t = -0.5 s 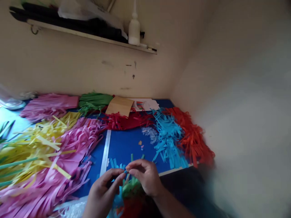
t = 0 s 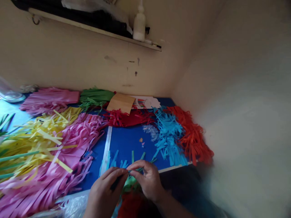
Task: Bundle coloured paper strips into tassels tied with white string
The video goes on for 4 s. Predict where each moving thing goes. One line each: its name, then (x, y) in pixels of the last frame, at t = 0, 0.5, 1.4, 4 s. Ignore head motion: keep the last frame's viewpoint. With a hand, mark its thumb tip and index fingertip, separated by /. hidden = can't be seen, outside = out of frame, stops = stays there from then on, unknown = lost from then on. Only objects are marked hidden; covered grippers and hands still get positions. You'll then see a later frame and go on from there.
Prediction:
light blue paper tassel: (117, 182) (121, 186) (122, 176) hidden
green paper tassel: (131, 182) (131, 182) (131, 182) (135, 176)
left hand: (127, 173)/(128, 174) (131, 180)/(131, 180) (129, 182)/(133, 184) (147, 191)/(145, 193)
right hand: (129, 171)/(128, 169) (132, 174)/(133, 171) (136, 177)/(135, 180) outside

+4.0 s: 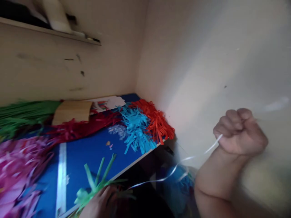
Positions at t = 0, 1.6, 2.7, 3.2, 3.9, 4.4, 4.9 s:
light blue paper tassel: hidden (94, 217) outside (89, 200) stops
dark red fringed paper tassel: hidden hidden hidden hidden (87, 127) (86, 103) (89, 125)
white string: (182, 165) (89, 188) hidden (133, 175) (125, 172) (110, 124) (97, 170)
green paper tassel: (96, 185) (80, 183) stops
left hand: (116, 191)/(117, 194) (85, 196)/(87, 195) (72, 209)/(83, 202) unknown
right hand: (204, 122)/(200, 125) (90, 191)/(91, 194) unknown

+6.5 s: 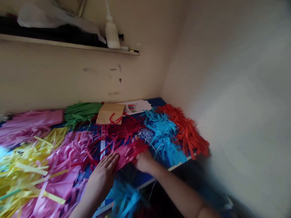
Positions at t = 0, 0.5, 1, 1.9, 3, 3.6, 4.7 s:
dark red fringed paper tassel: (126, 154) (127, 158) (114, 163) (121, 158) (122, 156) (119, 156) (119, 154)
left hand: (114, 166)/(120, 155) (119, 165)/(125, 157) (85, 170)/(93, 160) (115, 156)/(112, 162) (118, 164)/(120, 160) (111, 162)/(113, 163) (116, 158)/(117, 156)
right hand: (132, 156)/(130, 149) (131, 165)/(125, 162) (131, 165)/(127, 164) (125, 151)/(127, 151) (130, 159)/(125, 155) (126, 154)/(127, 154) (122, 152)/(124, 152)

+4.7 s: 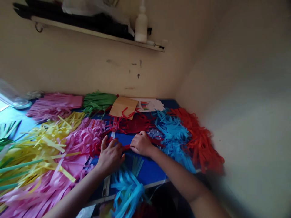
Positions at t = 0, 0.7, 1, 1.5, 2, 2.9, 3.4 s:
left hand: (124, 152)/(124, 150) (119, 151)/(118, 153) (121, 149)/(117, 153) (120, 149)/(125, 150) (120, 151)/(124, 152) (123, 149)/(121, 152) (120, 152)/(124, 152)
right hand: (130, 147)/(132, 147) (136, 147)/(138, 147) (135, 145)/(138, 145) (132, 146)/(134, 147) (135, 147)/(133, 149) (136, 146)/(137, 146) (136, 146)/(137, 148)

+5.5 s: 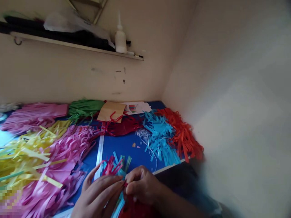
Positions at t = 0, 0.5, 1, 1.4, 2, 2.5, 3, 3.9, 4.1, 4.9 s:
dark red fringed paper tassel: (125, 194) (127, 190) (119, 192) (118, 199) (129, 191) (127, 198) (125, 200) (125, 203) (123, 204) hidden
right hand: (125, 192)/(126, 190) (127, 181)/(129, 181) (137, 146)/(135, 146) (146, 151)/(142, 149) (149, 161)/(146, 161) (134, 169)/(133, 164) (130, 175)/(133, 171) (129, 181)/(130, 176) (129, 180)/(130, 178) (137, 170)/(136, 170)

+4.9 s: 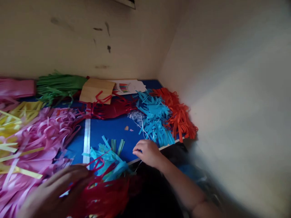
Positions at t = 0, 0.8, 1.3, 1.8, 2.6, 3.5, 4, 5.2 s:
dark red fringed paper tassel: hidden (102, 181) hidden hidden (105, 197) (106, 196) (107, 201) (113, 192)
white string: (144, 132) (148, 148) (149, 141) (133, 149) (104, 161) (109, 156) (118, 151) (137, 163)
right hand: (129, 154)/(128, 154) (135, 125)/(134, 123) (154, 123)/(155, 124) (128, 153)/(128, 155) (113, 163)/(110, 170) (114, 162)/(112, 169) (115, 169)/(112, 158) (133, 157)/(130, 150)

